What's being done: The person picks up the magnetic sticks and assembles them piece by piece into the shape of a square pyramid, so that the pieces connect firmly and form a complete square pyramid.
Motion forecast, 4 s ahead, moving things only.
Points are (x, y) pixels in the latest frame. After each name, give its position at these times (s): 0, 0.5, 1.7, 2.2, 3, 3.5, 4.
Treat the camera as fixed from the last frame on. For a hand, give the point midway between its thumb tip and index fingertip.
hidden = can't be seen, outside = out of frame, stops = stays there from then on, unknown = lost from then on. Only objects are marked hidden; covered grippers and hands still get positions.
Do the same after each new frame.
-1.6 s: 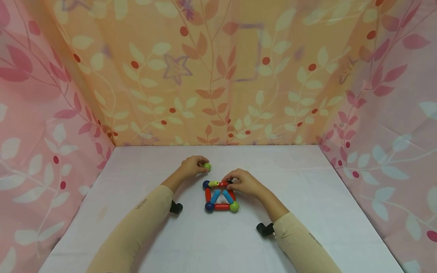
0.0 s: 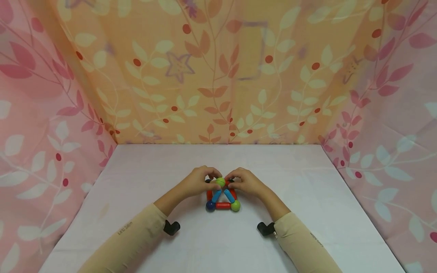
left hand: (220, 184) (220, 185) (222, 190) (219, 193) (219, 201) (219, 199) (217, 196)
right hand: (225, 184) (225, 184) (227, 198) (228, 198) (221, 188) stops

